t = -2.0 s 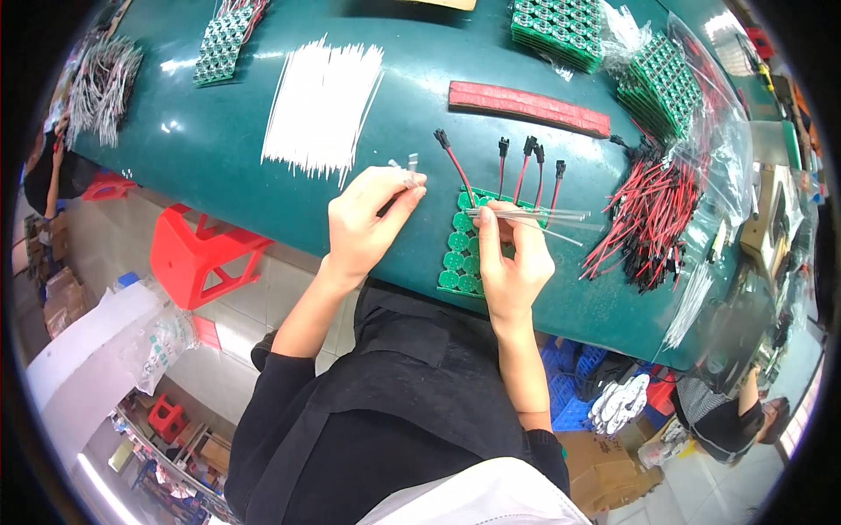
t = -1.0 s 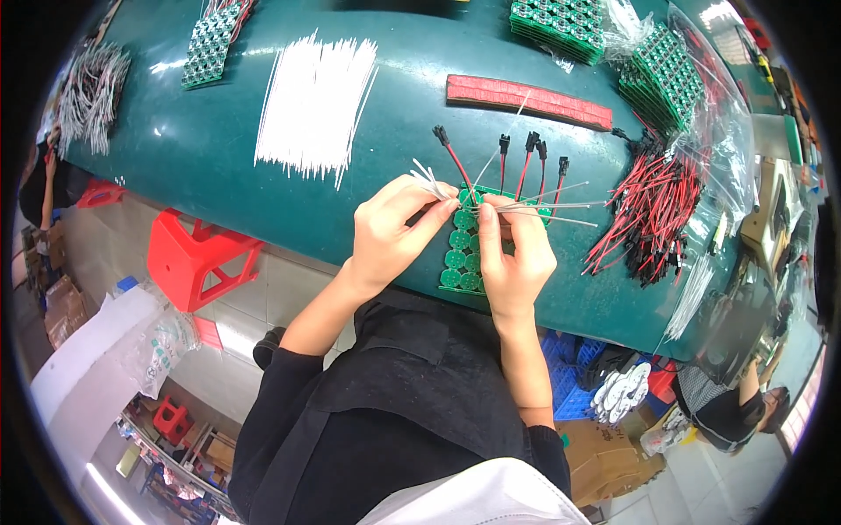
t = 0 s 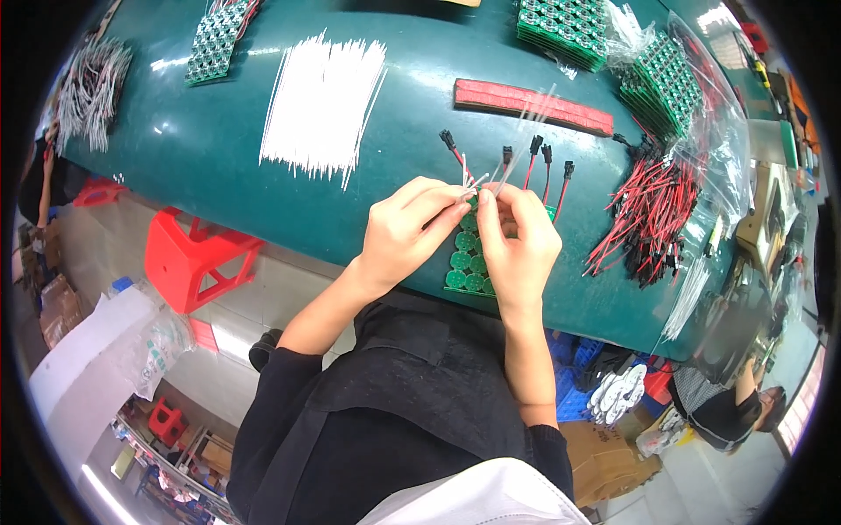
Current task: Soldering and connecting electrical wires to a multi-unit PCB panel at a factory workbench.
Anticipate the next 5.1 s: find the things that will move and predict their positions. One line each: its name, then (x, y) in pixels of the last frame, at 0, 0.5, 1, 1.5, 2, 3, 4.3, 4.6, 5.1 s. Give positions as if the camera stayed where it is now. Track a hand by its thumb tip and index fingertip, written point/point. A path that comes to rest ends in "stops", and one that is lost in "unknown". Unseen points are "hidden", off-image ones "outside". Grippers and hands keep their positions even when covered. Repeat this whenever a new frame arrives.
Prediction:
bunch of white wires: (469, 181) (480, 173) (454, 213) (442, 206) (440, 202) (455, 184) (479, 206) (501, 201) (498, 199)
bunch of thin grey wires: (520, 147) (518, 184) (549, 220) (545, 215) (536, 203) (556, 207) (559, 207) (589, 226) (574, 220)
left hand: (456, 208)/(456, 196) (458, 207)/(463, 186) (444, 208)/(450, 190) (441, 204)/(452, 190) (442, 205)/(452, 189) (474, 211)/(472, 202) (491, 214)/(492, 204) (494, 216)/(500, 197) (508, 223)/(512, 208)
right hand: (482, 194)/(489, 191) (492, 235)/(494, 233) (494, 220)/(503, 217) (493, 216)/(500, 212) (490, 212)/(497, 207) (503, 216)/(512, 215) (516, 219)/(526, 211) (539, 222)/(549, 218) (530, 220)/(540, 217)

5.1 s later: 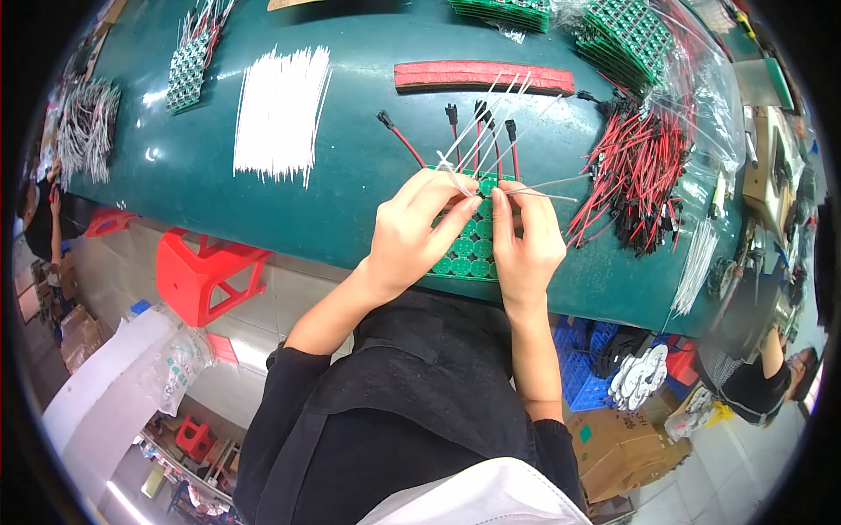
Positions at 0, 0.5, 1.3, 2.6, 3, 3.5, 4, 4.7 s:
green circuit board panel: (463, 226) (463, 226) (463, 226) (463, 226) (463, 226) (463, 226) (464, 210) (442, 221)
bunch of white wires: (455, 176) (460, 186) (472, 174) (473, 178) hidden hidden hidden hidden
bunch of thin grey wires: (545, 189) (525, 188) (558, 182) hidden hidden hidden hidden hidden
red-black connector wire: hidden hidden hidden hidden hidden (595, 213) (613, 247) (594, 234)
left hand: (471, 200)/(469, 183) (471, 196)/(467, 186) (481, 202)/(482, 183) (487, 195)/(484, 182) (493, 199)/(495, 147) (325, 161)/(301, 122) (481, 288)/(511, 270) (504, 241)/(530, 209)
right hand: (498, 195)/(507, 190) (493, 194)/(502, 187) (520, 192)/(534, 180) (530, 200)/(542, 182) (571, 235)/(587, 245) (580, 237)/(584, 242) (621, 271)/(614, 277) (567, 267)/(571, 259)

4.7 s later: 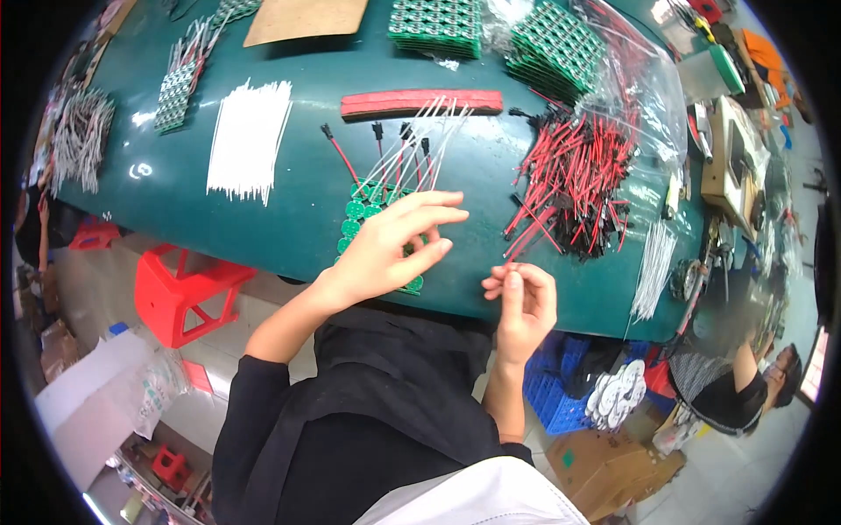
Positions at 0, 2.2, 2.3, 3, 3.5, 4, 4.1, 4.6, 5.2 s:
red-black connector wire: (530, 238) (433, 190) stops
red-black connector wire: hidden (491, 231) (485, 228) (386, 228) (389, 224) (420, 191) stops
red-black connector wire: hidden hidden hidden (529, 256) (555, 257) (514, 271) (504, 268) (370, 219) (363, 209)
left hand: (442, 250)/(464, 218) (432, 234)/(423, 220) (432, 236)/(423, 222) (407, 230)/(406, 221) (408, 228)/(406, 219) (415, 223)/(408, 213) (423, 240)/(414, 227) (399, 247)/(399, 234) (388, 222)/(385, 214)
right hand: (508, 274)/(512, 266) (493, 276)/(497, 269) (484, 276)/(489, 272) (543, 264)/(540, 242) (546, 264)/(553, 253) (522, 266)/(522, 264) (512, 264)/(512, 262) (517, 249)/(512, 222) (537, 247)/(543, 233)

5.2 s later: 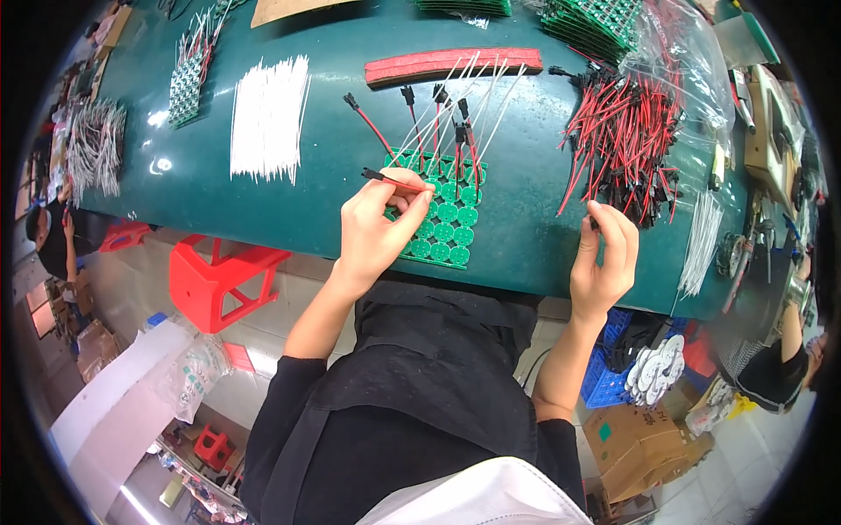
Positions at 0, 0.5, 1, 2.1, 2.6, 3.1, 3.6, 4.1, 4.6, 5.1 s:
red-black connector wire: (396, 182) (394, 191) (393, 200) (425, 153) stops
red-black connector wire: (586, 213) (583, 214) (579, 215) (547, 239) (387, 190) (371, 184) (375, 192) (351, 197) (367, 193) (375, 191)
right hand: (584, 218)/(591, 203) (582, 220)/(593, 209) (576, 220)/(587, 209) (569, 225)/(575, 209) (545, 206)/(558, 204) (574, 220)/(582, 226) (582, 222)/(584, 224) (577, 226)/(584, 222) (607, 234)/(607, 215) (604, 236)/(600, 222)

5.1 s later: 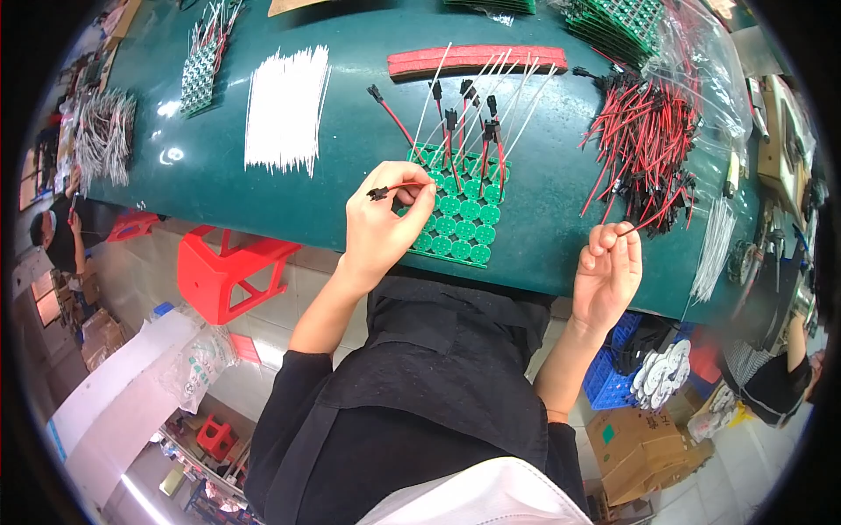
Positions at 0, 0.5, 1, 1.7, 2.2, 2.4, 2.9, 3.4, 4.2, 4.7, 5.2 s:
red-black connector wire: (399, 186) (405, 192) (428, 146) (428, 146) (428, 146) (428, 146) (428, 146) hidden hidden hidden hidden
red-black connector wire: (650, 219) (636, 229) (584, 213) (377, 173) (383, 184) (386, 188) (384, 185) (395, 125) hidden hidden hidden
bunch of thin grey wires: hidden hidden hidden hidden hidden hidden hidden hidden (716, 254) (715, 274) (639, 244)
left hand: (429, 188)/(425, 181) (430, 192)/(423, 188) (439, 184)/(423, 168) (413, 188)/(404, 179) (409, 187)/(400, 183) (411, 186)/(401, 185) (413, 187)/(404, 183) (414, 179)/(403, 162) (396, 179)/(386, 159) (291, 118)/(276, 128) (286, 119)/(284, 127)
right hand: (623, 240)/(620, 226) (599, 247)/(594, 236) (544, 246)/(546, 245) (478, 232)/(486, 231) (487, 232)/(493, 231) (487, 232)/(493, 231) (486, 232)/(491, 230) (696, 263)/(699, 261) (713, 270)/(718, 266) (693, 274)/(687, 263) (612, 238)/(614, 225)

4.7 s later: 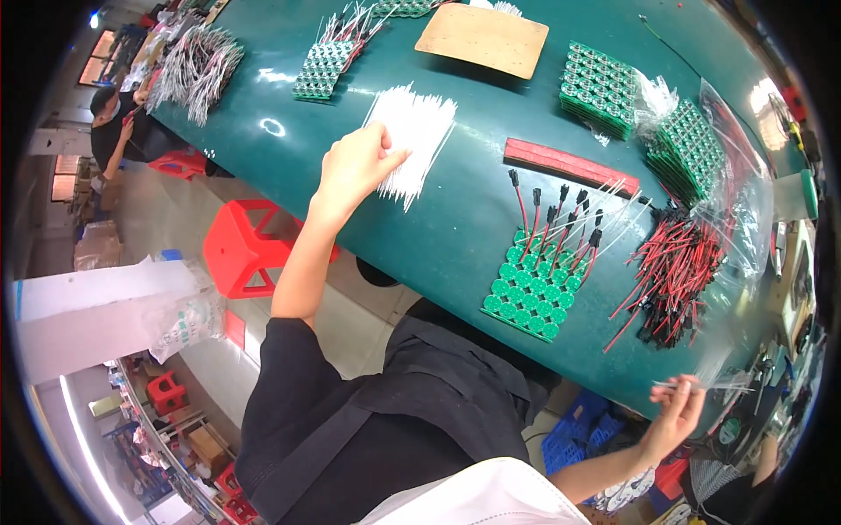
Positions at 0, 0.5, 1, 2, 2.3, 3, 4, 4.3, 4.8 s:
bunch of thin grey wires: (702, 386) (647, 350) (626, 354) (554, 280) (574, 282) (558, 277) (596, 296) stops
bunch of white wires: hidden (382, 147) (454, 201) (484, 230) (510, 233) (493, 242) (529, 247) (524, 245) (539, 243)
left hand: (401, 149)/(382, 151) (393, 147)/(386, 153) (458, 215)/(458, 202) (499, 257)/(499, 246) (502, 258)/(505, 245) (509, 267)/(512, 255) (514, 266)/(521, 250) (512, 264)/(526, 236) (516, 266)/(534, 238)
right hand: (683, 383)/(680, 374) (627, 340)/(631, 330) (612, 336)/(615, 329) (524, 270)/(531, 271) (535, 271)/(544, 269) (532, 272)/(543, 267) (547, 281)/(553, 280) (545, 281)/(550, 279) (548, 280)/(561, 273)

